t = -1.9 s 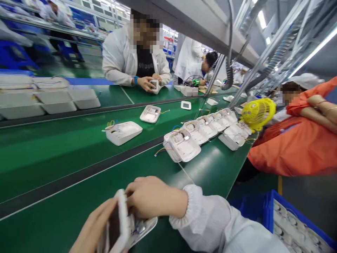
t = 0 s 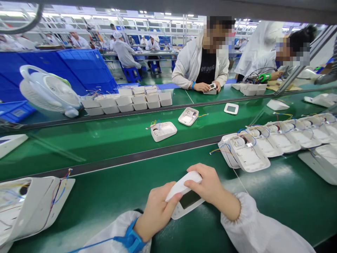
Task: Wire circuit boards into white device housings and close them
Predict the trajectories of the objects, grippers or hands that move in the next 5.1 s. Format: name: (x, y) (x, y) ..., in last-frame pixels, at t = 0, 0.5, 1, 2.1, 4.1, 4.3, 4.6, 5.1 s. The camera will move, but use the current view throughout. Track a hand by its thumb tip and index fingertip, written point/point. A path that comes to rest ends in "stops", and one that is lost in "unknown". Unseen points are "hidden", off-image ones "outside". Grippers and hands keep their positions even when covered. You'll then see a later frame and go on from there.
white display panel with circuit board: (185, 195) (182, 185) (174, 196) (160, 125) stops
white wired base housing: (183, 185) (180, 180) (175, 187) (158, 129) stops
white wired base housing: (164, 131) (164, 131) (164, 131) (126, 136) (112, 183) stops
white display panel with circuit board: (231, 108) (231, 108) (231, 108) (231, 108) (199, 144) (164, 186) (165, 180) (171, 189)
left hand: (179, 192)/(181, 191) (168, 181)/(173, 175) (175, 198)/(166, 167) (141, 139)/(140, 139) (128, 208)/(128, 195) unknown
right hand: (185, 179)/(187, 170) (185, 175)/(185, 162) (182, 196)/(180, 176) (193, 122)/(196, 119) (212, 158)/(211, 146) (192, 172)/(184, 161) (201, 166)/(197, 167) (190, 183)/(185, 192)

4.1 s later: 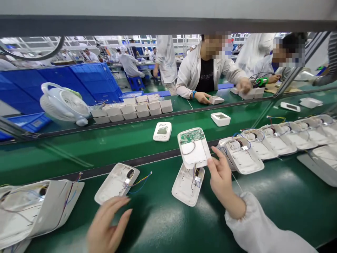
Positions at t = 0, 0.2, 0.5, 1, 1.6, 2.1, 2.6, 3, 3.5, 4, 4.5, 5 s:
white display panel with circuit board: (194, 148) (161, 183) (163, 179) (170, 187) (169, 190) (168, 189) (174, 190) (174, 190) (175, 192) (175, 192) (181, 176) (175, 187)
right hand: (207, 161)/(207, 149) (188, 174)/(182, 163) (199, 169)/(196, 170) (186, 184)/(182, 192) (189, 175)/(188, 178) (188, 178)/(188, 181) (182, 185)/(184, 191) (183, 183)/(186, 189) (184, 183)/(179, 168) (184, 183)/(180, 169) (184, 188)/(184, 196) (191, 182)/(192, 184)

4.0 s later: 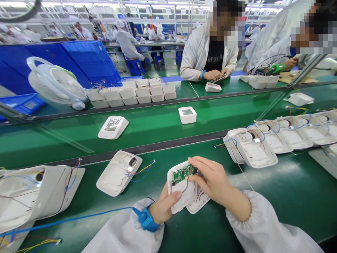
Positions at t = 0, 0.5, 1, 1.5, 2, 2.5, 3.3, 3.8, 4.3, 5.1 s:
white display panel with circuit board: (183, 185) (189, 168) (182, 180) (178, 180) (180, 179) (183, 179) (184, 179) (185, 179) (190, 183) (187, 182)
left hand: (179, 193)/(185, 175) (176, 189)/(181, 161) (187, 197)/(179, 163) (185, 205)/(186, 167) (184, 202)/(189, 168) (186, 202)/(189, 168) (187, 202)/(186, 163) (188, 203)/(187, 163) (196, 210)/(191, 165) (195, 208)/(189, 165)
right hand: (191, 175)/(187, 160) (192, 181)/(191, 189) (197, 173)/(197, 175) (192, 181)/(192, 180) (188, 178)/(190, 180) (189, 179)/(188, 181) (198, 178)/(198, 174) (198, 188)/(193, 194) (197, 182)/(195, 185) (196, 186)/(199, 190)

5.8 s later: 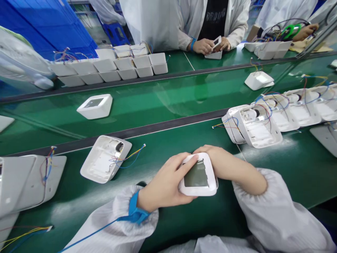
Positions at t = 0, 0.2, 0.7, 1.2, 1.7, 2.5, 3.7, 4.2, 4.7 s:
white wired base housing: (202, 183) (198, 181) (185, 176) (184, 161) (189, 167) (176, 154) (182, 133) (136, 96) (136, 96)
white display panel with circuit board: (198, 174) (195, 177) (175, 175) (185, 174) (192, 181) (176, 157) (186, 138) (134, 92) (134, 92)
white wired base housing: (259, 81) (259, 81) (259, 81) (259, 81) (259, 81) (259, 81) (259, 81) (259, 81) (174, 115)
left hand: (193, 194)/(200, 157) (196, 202)/(201, 159) (200, 187)/(189, 150) (180, 162)/(185, 156) (181, 166)/(187, 156) (160, 151)/(167, 143) (189, 182)/(186, 161) unknown
right hand: (200, 163)/(194, 165) (197, 145)/(192, 148) (191, 147)/(191, 138) (187, 153)/(187, 143) (184, 154)/(190, 149) (186, 155)/(183, 138) (198, 140)/(196, 130) (181, 97)/(186, 91) (192, 116)/(196, 126)

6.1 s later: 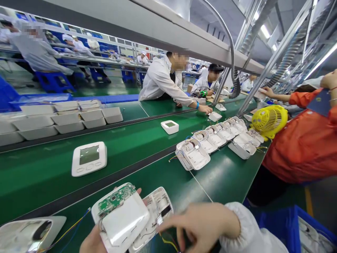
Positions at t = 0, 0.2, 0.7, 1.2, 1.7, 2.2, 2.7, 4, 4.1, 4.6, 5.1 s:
white display panel with circuit board: hidden (119, 224) (124, 225) (122, 224) (118, 229) (119, 230) (125, 227) (128, 227) (128, 222) (133, 208) (119, 218)
right hand: (172, 247)/(156, 236) (157, 248)/outside (131, 215)/(122, 222) (133, 210)/(125, 219) (144, 195)/(146, 200) (140, 203)/(142, 207) (135, 214)/(139, 220) (130, 219)/(127, 198) (130, 220)/(131, 195) (133, 217)/(129, 215) (148, 209)/(149, 210)

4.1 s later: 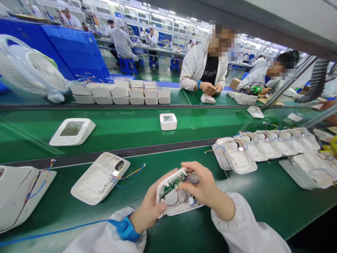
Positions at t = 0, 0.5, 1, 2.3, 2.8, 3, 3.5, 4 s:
white display panel with circuit board: (172, 188) (176, 179) (166, 181) (165, 185) (168, 184) stops
left hand: (162, 197)/(171, 172) (179, 194)/(173, 165) (170, 199)/(170, 171) (168, 210)/(172, 172) (172, 207)/(176, 174) (174, 209)/(177, 171) stops
right hand: (177, 187)/(181, 168) (178, 186)/(175, 183) (183, 185)/(184, 187) (175, 183)/(177, 186) (177, 184)/(178, 190) (178, 183)/(180, 191) (183, 181)/(182, 179) (186, 199)/(184, 201)

